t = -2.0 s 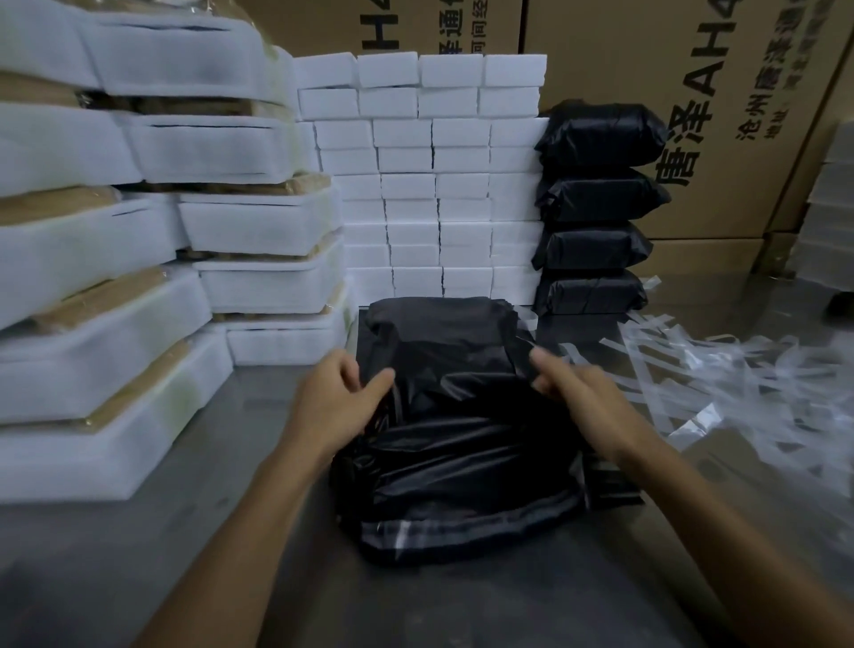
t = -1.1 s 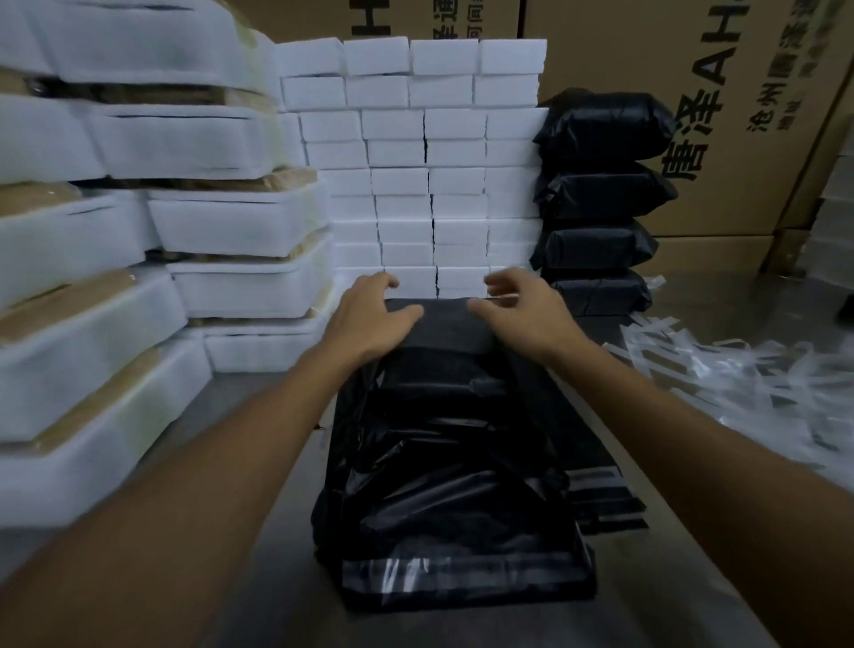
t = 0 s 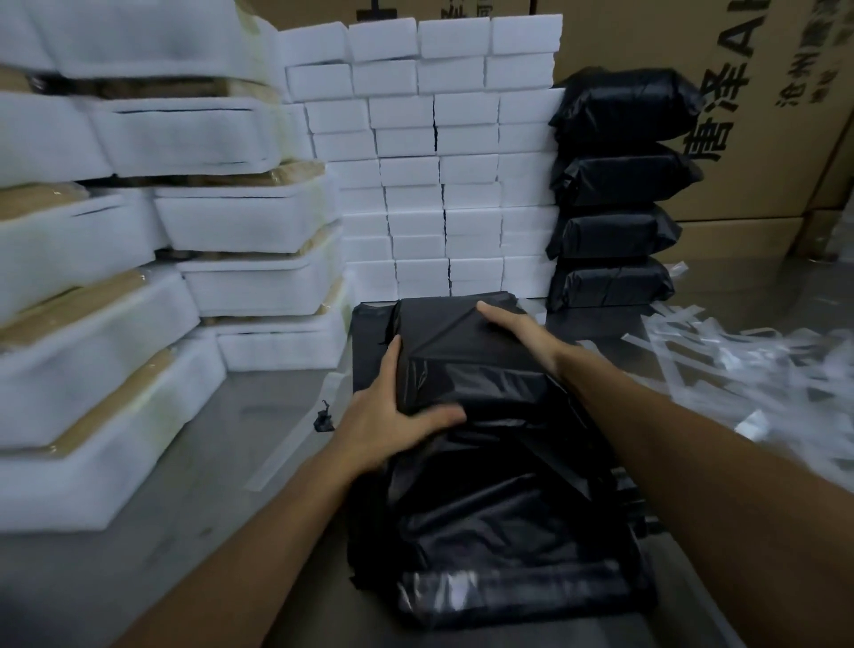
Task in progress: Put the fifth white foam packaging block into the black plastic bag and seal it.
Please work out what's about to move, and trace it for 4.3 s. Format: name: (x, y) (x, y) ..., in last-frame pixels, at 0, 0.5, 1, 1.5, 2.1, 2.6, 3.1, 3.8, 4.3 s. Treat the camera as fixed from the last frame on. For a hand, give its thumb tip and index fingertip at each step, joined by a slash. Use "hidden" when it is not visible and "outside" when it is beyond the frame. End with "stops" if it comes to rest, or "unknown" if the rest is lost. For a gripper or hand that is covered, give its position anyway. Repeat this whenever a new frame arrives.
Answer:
black plastic mailer bag with foam block inside: (480, 430) (474, 431) (473, 429) (471, 425) (456, 388) (469, 393) (465, 392) (468, 391) (460, 395)
translucent adhesive liner strip: (510, 587) (499, 588) (521, 565) (512, 539) hidden hidden hidden (468, 376) (460, 382)
left hand: (457, 399)/(402, 328) (456, 436)/(396, 367) (372, 444)/(405, 442) (389, 465)/(403, 440) (424, 458)/(411, 399) (351, 376)/(341, 367) (325, 365)/(333, 360) (338, 402)/(344, 376) (320, 393)/(325, 372)
right hand: (471, 304)/(467, 334) (512, 419)/(508, 371) (552, 425)/(552, 424) (556, 415)/(548, 413) (543, 372)/(537, 392) (583, 339)/(560, 338) (605, 343)/(615, 366) (596, 365)/(585, 345) (507, 363)/(505, 361)

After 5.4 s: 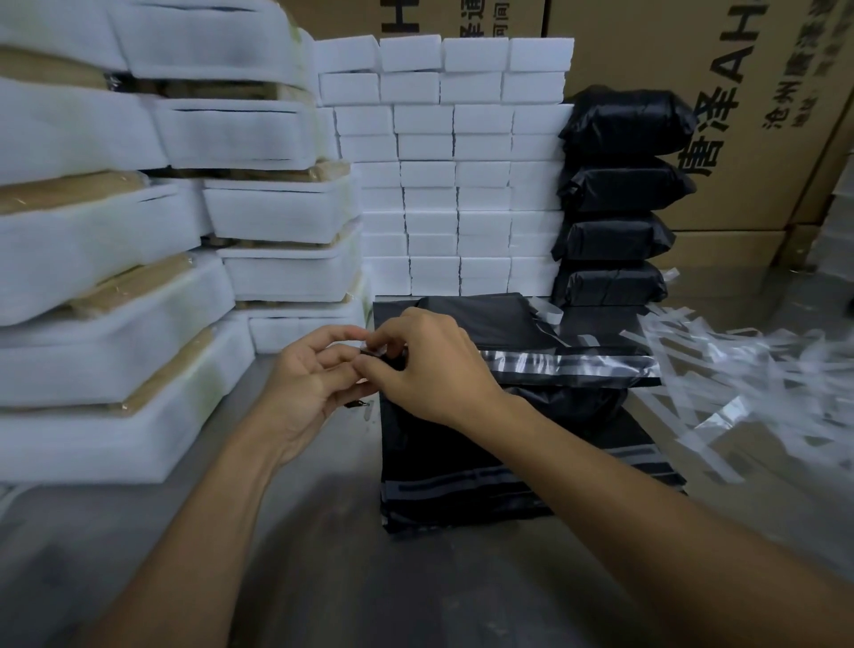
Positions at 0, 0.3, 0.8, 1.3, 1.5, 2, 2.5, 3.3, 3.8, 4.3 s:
black plastic mailer bag with foam block inside: (504, 367) (507, 369) (489, 370) (491, 366) (496, 368) (492, 368) (491, 374) (490, 382) (502, 381) (490, 376)
translucent adhesive liner strip: (520, 362) (523, 362) (553, 305) (629, 359) hidden hidden hidden hidden hidden hidden
left hand: (365, 366)/(369, 339) (371, 369)/(373, 332) (356, 368)/(368, 337) (350, 367)/(366, 340) (356, 359)/(364, 335) (439, 384)/(431, 369) (385, 326)/(408, 341) (400, 373)/(389, 404) (432, 322)/(434, 338) (492, 379)/(487, 343)
right hand: (353, 351)/(363, 344) (386, 320)/(388, 338) (558, 272)/(546, 313) (640, 376)/(630, 340) (628, 407)/(584, 356) (566, 369)/(565, 363) (598, 325)/(601, 357) (560, 360)/(572, 403) (619, 341)/(597, 321) (500, 371)/(498, 338)

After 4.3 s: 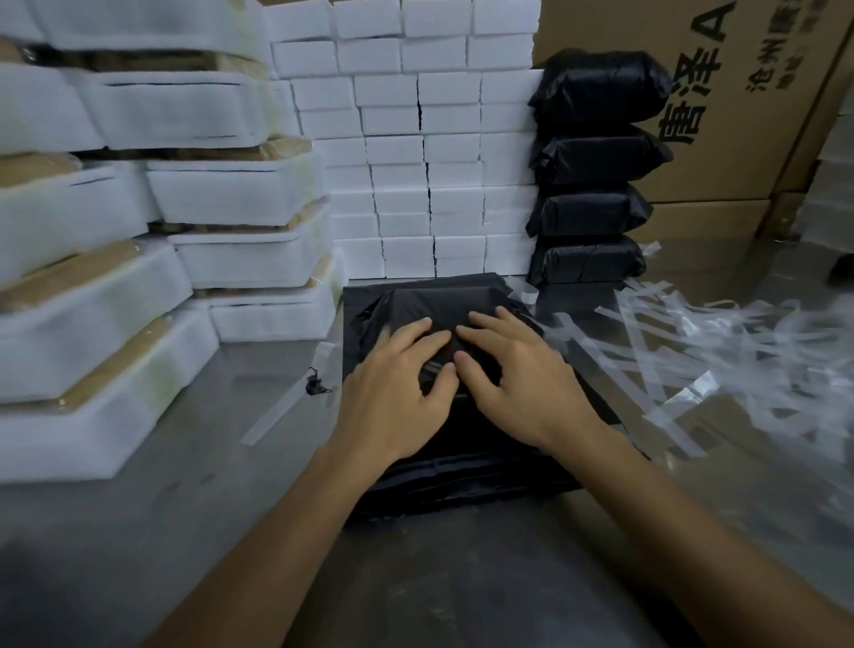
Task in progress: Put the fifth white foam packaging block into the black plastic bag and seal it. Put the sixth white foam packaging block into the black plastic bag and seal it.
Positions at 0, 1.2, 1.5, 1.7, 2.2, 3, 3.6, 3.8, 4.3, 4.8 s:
black plastic mailer bag with foam block inside: (448, 358) (453, 368) (454, 365) (454, 367) (467, 353) (635, 172) outside outside outside outside
translucent adhesive liner strip: hidden hidden hidden hidden hidden (560, 312) (607, 115) (587, 111) (609, 109) (585, 240)
left hand: (449, 361)/(446, 324) (438, 375)/(427, 321) (417, 363)/(398, 325) (423, 363)/(410, 405) (441, 353)/(434, 354) (470, 370)/(454, 361) (474, 342)/(451, 353) (479, 339)/(452, 349) (473, 335)/(451, 346) (470, 365)/(449, 361)
right hand: (457, 352)/(458, 319) (480, 377)/(485, 317) (479, 375)/(506, 323) (491, 372)/(498, 390) (513, 346)/(505, 347) (654, 205)/(629, 210) outside/(652, 13) outside/(631, 36) (616, 25)/(626, 36) (565, 226)/(576, 241)

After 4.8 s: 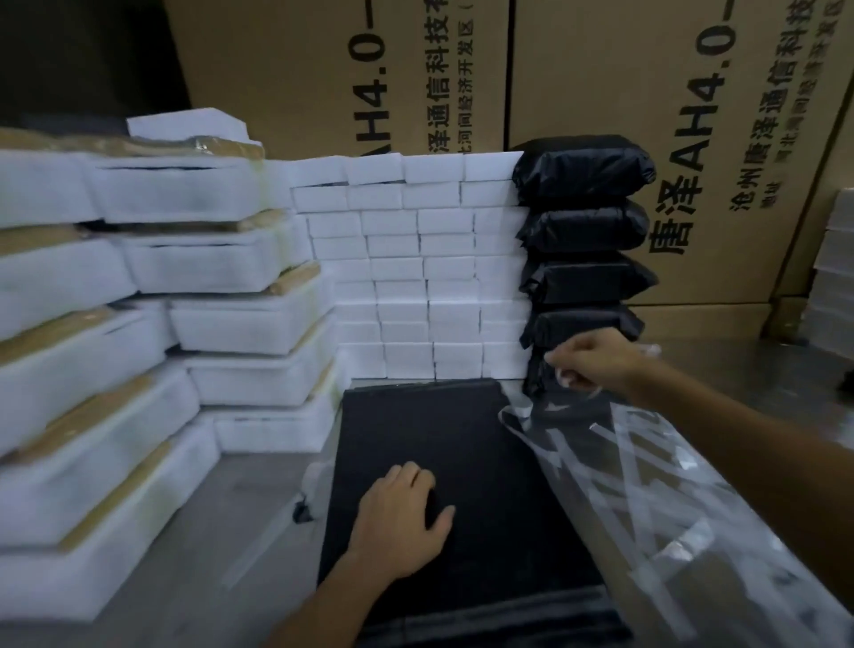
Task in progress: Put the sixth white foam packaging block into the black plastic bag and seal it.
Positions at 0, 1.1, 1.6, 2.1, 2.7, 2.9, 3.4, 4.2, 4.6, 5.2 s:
black plastic mailer bag: (447, 501) (447, 501) (447, 501) (447, 501) (447, 501) (447, 501) (447, 501) (418, 474) (416, 480) (408, 458)
white foam block with wooden stand on top: (184, 182) (184, 182) (191, 183) (201, 175) (315, 251) (341, 290) (463, 357) (553, 485) (559, 495) (525, 545)
left hand: (453, 500)/(435, 490) (305, 273)/(287, 244) (228, 226)/(210, 148) (270, 204)/(256, 153) (349, 282)/(363, 286) (361, 343)/(379, 347) (437, 454)/(421, 443) (406, 565)/(419, 550) (423, 518)/(418, 516) (404, 423)/(413, 429)
right hand: (548, 360)/(559, 376) (506, 482)/(536, 465) (514, 466)/(534, 461) (519, 465)/(535, 463) (398, 211)/(333, 265) (379, 268)/(361, 305) (506, 332)/(463, 349) (630, 477)/(578, 467) (668, 483)/(605, 467) (616, 516)/(561, 505)

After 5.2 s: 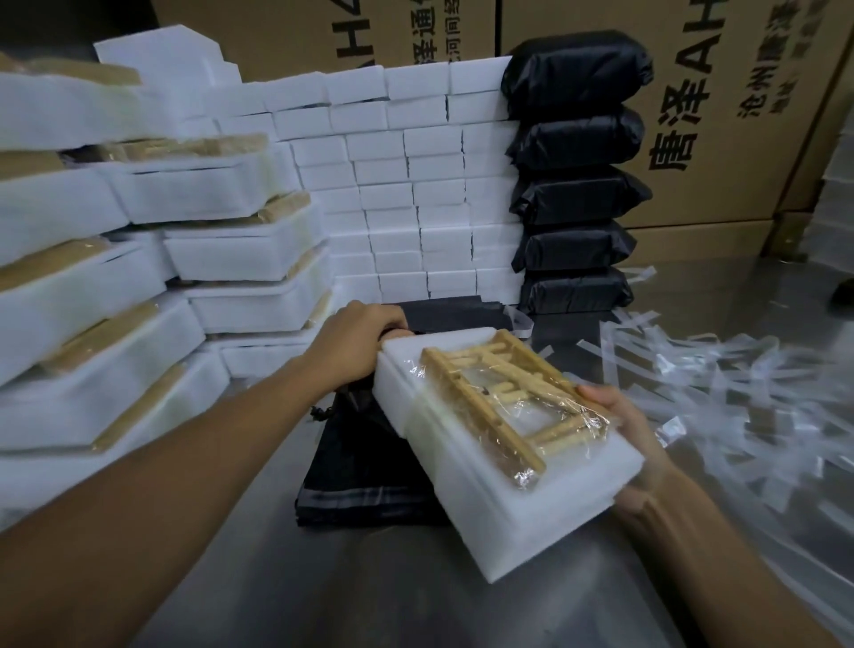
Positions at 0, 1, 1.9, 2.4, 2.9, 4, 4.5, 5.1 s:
black plastic mailer bag: (407, 381) (424, 366) (423, 353) (422, 358) (419, 358) (431, 365) (431, 364) (422, 362)
white foam block with wooden stand on top: (504, 434) (469, 459) (467, 440) (466, 447) (446, 435) hidden hidden hidden
left hand: (394, 336)/(403, 341) (430, 335)/(420, 342) (355, 415)/(368, 394) (410, 547)/(390, 406) (409, 485)/(380, 425) (460, 425)/(454, 427) (448, 429)/(435, 434) (374, 391)/(368, 409)
right hand: (578, 393)/(533, 392) (507, 414)/(474, 406) (513, 370)/(518, 362) (516, 527)/(489, 395) (478, 475)/(490, 415) (511, 402)/(508, 417) (496, 408)/(497, 375) (382, 397)/(387, 336)

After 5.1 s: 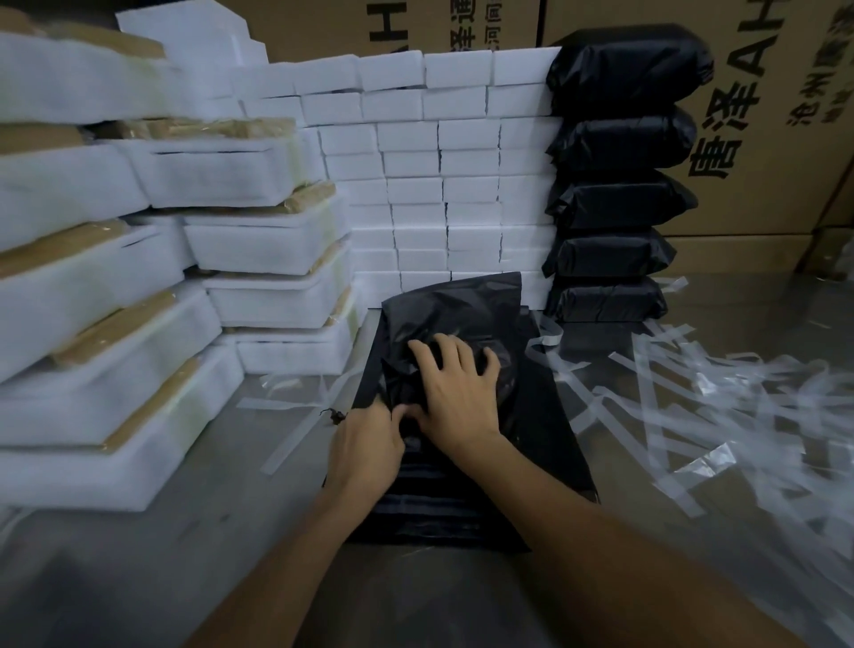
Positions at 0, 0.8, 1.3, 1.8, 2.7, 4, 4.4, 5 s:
black plastic mailer bag: (447, 367) (449, 374) (460, 386) (460, 398) stops
left hand: (401, 398)/(393, 417) (372, 437)/(376, 431) (372, 455)/(396, 419) (395, 355)/(369, 363) (431, 275)/(408, 274) (410, 396)/(389, 407) (375, 415)/(389, 409) (390, 416)/(387, 407)
right hand: (407, 404)/(415, 340) (510, 377)/(513, 352) (538, 392)/(525, 364) (512, 357)/(527, 347) (478, 284)/(497, 280) (501, 390)/(504, 385) (531, 410)/(513, 406) (556, 446)/(516, 388)

